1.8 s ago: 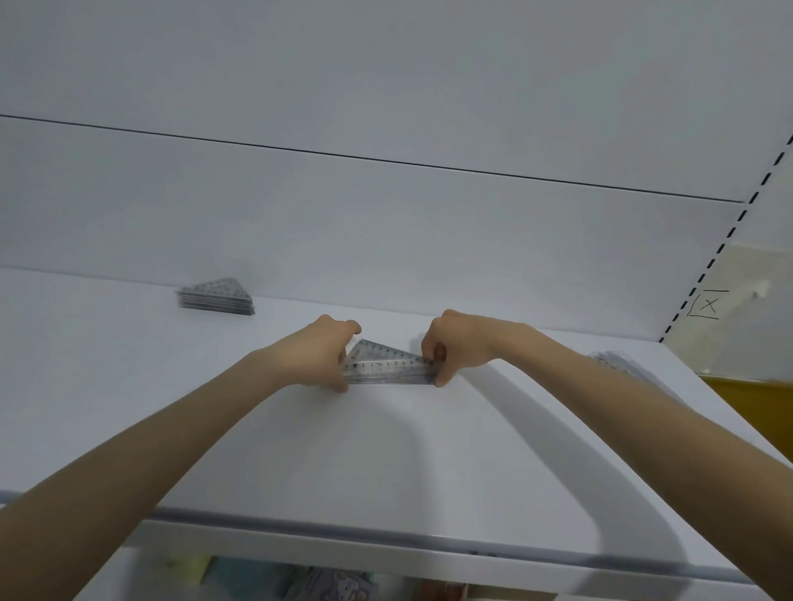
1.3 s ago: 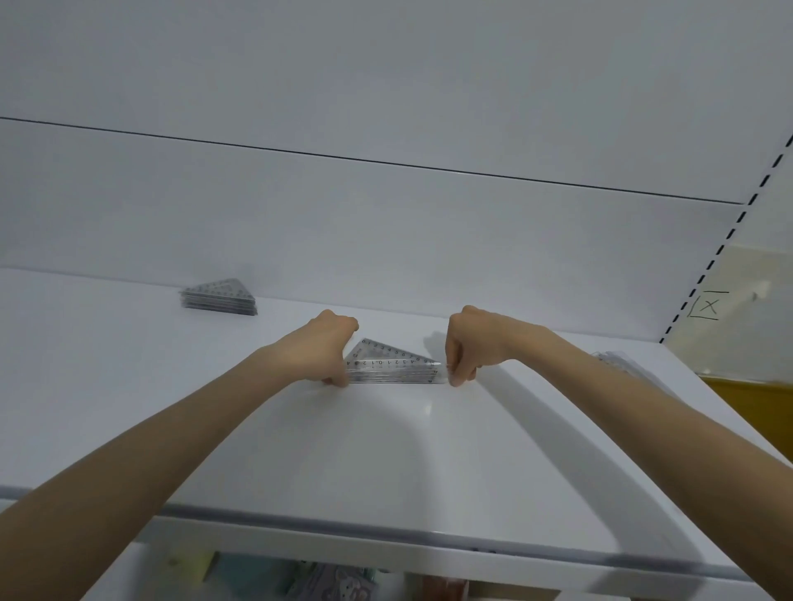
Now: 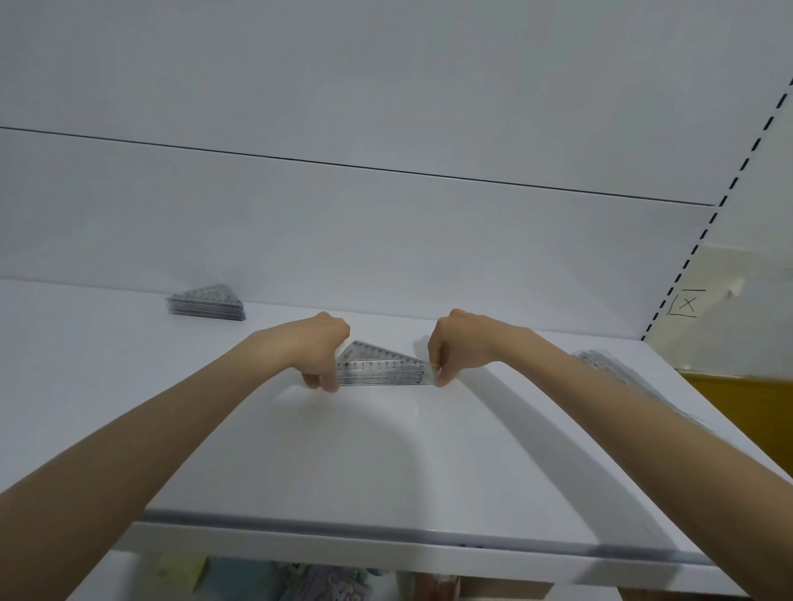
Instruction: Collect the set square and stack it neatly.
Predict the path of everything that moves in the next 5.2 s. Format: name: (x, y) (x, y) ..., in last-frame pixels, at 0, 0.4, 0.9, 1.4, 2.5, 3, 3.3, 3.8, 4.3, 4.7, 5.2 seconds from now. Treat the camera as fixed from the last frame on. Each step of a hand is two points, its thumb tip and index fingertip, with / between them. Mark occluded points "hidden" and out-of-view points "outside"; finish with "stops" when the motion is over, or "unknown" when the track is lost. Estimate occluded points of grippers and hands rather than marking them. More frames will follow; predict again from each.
stack of clear set squares: (375, 366) (374, 366) (373, 365) (370, 366) (327, 344) (314, 315) (314, 313) (314, 312) (316, 312) (313, 312) (334, 314)
left hand: (329, 386)/(338, 349) (336, 388)/(338, 355) (356, 392)/(346, 350) (357, 389)/(345, 353) (317, 354)/(302, 326) (298, 323)/(293, 297) (297, 320)/(294, 296) (289, 323)/(292, 294) (283, 325)/(294, 289) (286, 333)/(288, 289) (399, 292)/(393, 286)
right hand: (438, 383)/(439, 374) (411, 383)/(431, 374) (377, 392)/(388, 364) (370, 387)/(385, 365) (359, 364)/(372, 355) (336, 333)/(349, 322) (334, 331)/(347, 322) (341, 335)/(356, 320) (358, 330)/(365, 323) (342, 338)/(363, 324) (472, 316)/(474, 305)

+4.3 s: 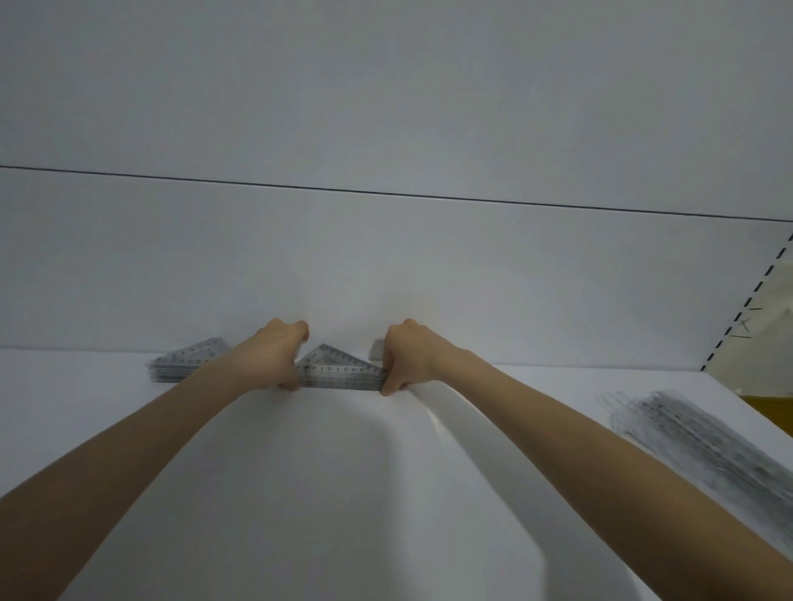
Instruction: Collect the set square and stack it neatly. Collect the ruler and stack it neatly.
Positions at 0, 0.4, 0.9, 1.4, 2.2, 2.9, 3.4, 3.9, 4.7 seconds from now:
stack of clear set squares: (337, 369) (333, 370) (361, 375) stops
clear stencil ruler: hidden hidden hidden hidden (780, 450) (711, 355) (664, 368) (683, 370) (696, 350)
clear numbered ruler: hidden hidden hidden hidden hidden hidden (792, 484) (783, 422) (781, 378)
left hand: (296, 386)/(305, 338) (301, 397)/(298, 338) (444, 345)/(435, 337) (666, 379)/(673, 384) (685, 429)/(700, 445) (717, 385)/(738, 399) (686, 393)/(690, 395) (712, 394)/(708, 398) (725, 386)/(732, 390)
right hand: (389, 388)/(400, 382) (372, 402)/(396, 382) (542, 377)/(536, 357) (748, 399)/(725, 389) (747, 412)/(749, 410) (737, 377)/(731, 378) (774, 460)/(776, 465) (777, 385)/outside (780, 347)/(774, 354)

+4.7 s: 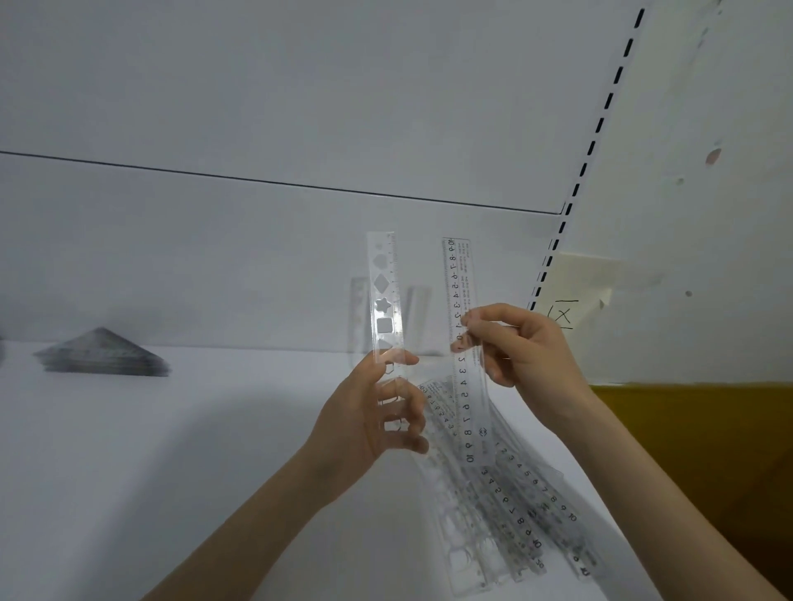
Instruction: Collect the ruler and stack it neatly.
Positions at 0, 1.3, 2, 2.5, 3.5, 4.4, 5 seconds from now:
clear stencil ruler: (387, 325) (407, 322) hidden hidden hidden hidden hidden
clear numbered ruler: (466, 352) (433, 368) (391, 353) (378, 355) (382, 359) (376, 344) (389, 344)
clear numbered ruler: hidden hidden hidden (501, 450) (510, 412) (395, 343) (429, 376)
left hand: (403, 359)/(421, 364) (430, 399)/(427, 382) (388, 367)/(405, 378) (371, 365)/(389, 384) (378, 369)/(396, 388) (370, 351)/(399, 375) (372, 361)/(392, 384)
right hand: (467, 323)/(462, 329) (426, 324)/(405, 343) (432, 327)/(455, 352) (496, 441)/(504, 441) (515, 391)/(512, 410) (405, 311)/(407, 334) (445, 351)/(438, 347)

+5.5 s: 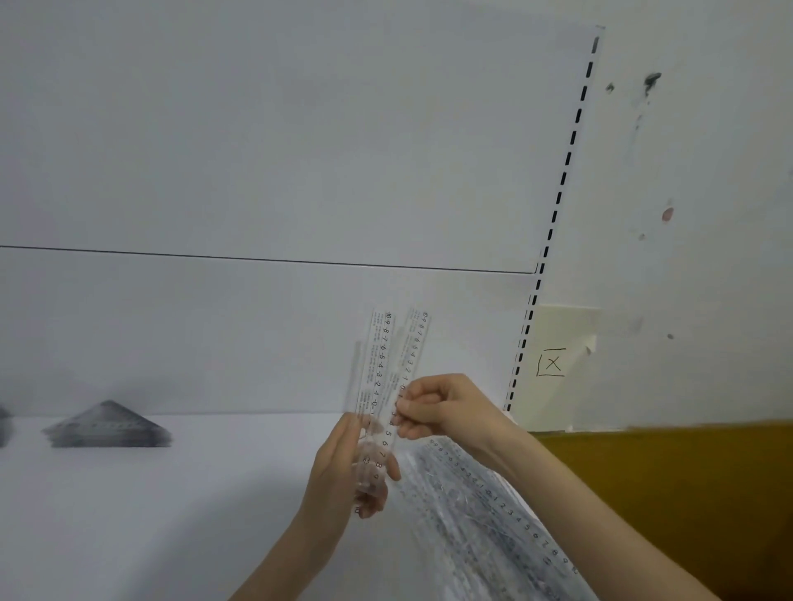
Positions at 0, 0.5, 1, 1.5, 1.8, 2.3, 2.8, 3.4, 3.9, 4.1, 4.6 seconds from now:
clear numbered ruler: (399, 397) (369, 410) (357, 409) (362, 410) (369, 413) (369, 400) hidden hidden hidden hidden hidden
clear numbered ruler: hidden hidden (506, 510) (511, 496) (473, 443) (406, 423) (368, 414) (365, 411) (364, 409) (360, 409) (344, 404)
clear stencil ruler: hidden hidden hidden hidden hidden hidden hidden (498, 516) (511, 458) (489, 417) (438, 368)
left hand: (361, 424)/(381, 436) (356, 414)/(391, 456) (353, 419)/(376, 433) (357, 423)/(380, 436) (360, 423)/(394, 437) (365, 423)/(395, 447) (360, 422)/(386, 473) (367, 416)/(395, 432) (359, 422)/(387, 439) (357, 421)/(386, 438) (343, 412)/(375, 425)
right hand: (397, 410)/(397, 416) (367, 419)/(382, 424) (442, 404)/(440, 413) (499, 496)/(506, 493) (475, 453)/(473, 450) (410, 428)/(408, 430) (360, 423)/(381, 430) (492, 514)/(511, 511) (523, 448)/(531, 463) (542, 421)/(535, 421) (515, 376)/(489, 374)

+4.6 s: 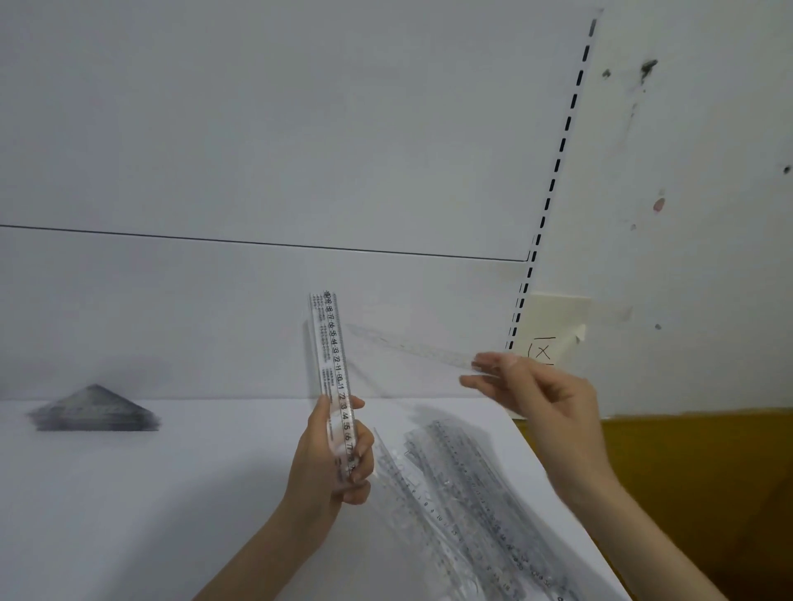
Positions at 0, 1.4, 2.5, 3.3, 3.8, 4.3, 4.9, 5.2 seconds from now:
clear stencil ruler: (428, 351) (358, 384) (350, 390) (357, 391) (358, 390) hidden hidden hidden
clear numbered ruler: hidden hidden (500, 485) (450, 407) (392, 405) (367, 391) (341, 388) (330, 383)
left hand: (333, 395)/(365, 408) (360, 398)/(394, 410) (355, 404)/(377, 416) (358, 406)/(387, 417) (361, 402)/(397, 432) (365, 398)/(396, 452) (338, 397)/(370, 408) (334, 394)/(362, 404)
right hand: (504, 359)/(478, 357) (352, 475)/(370, 438) (495, 483)/(510, 496) (452, 399)/(460, 423) (391, 412)/(403, 407) (378, 391)/(380, 401) (408, 488)/(436, 478) (402, 533)/(424, 516)

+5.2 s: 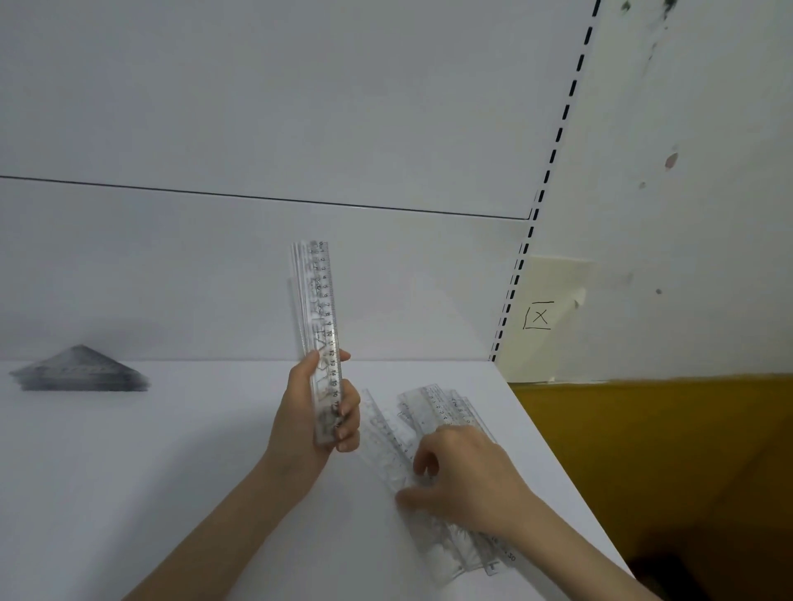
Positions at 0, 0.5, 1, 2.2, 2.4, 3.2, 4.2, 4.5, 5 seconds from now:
clear stencil ruler: (406, 486) (421, 382) (362, 347) (353, 351) (358, 356) hidden hidden hidden hidden
clear stencil ruler: hidden hidden hidden (472, 452) (476, 410) (367, 355) (358, 354) (358, 355) (369, 357)
clear stencil ruler: hidden hidden hidden hidden hidden hidden (469, 463) (473, 452) (398, 354)
left hand: (324, 354)/(353, 364) (305, 346)/(343, 358) (348, 354)/(399, 394) (361, 371)/(379, 367) (360, 366)/(385, 379) (364, 357)/(399, 390) (370, 383)/(382, 369) (371, 386)/(383, 370) (373, 368)/(396, 381)
right hand: (393, 490)/(416, 474) (416, 395)/(416, 418) (366, 373)/(372, 377) (464, 454)/(476, 454) (475, 406)/(473, 416) (373, 361)/(383, 369) (447, 452)/(467, 450) (458, 443)/(474, 452) (403, 362)/(401, 360)

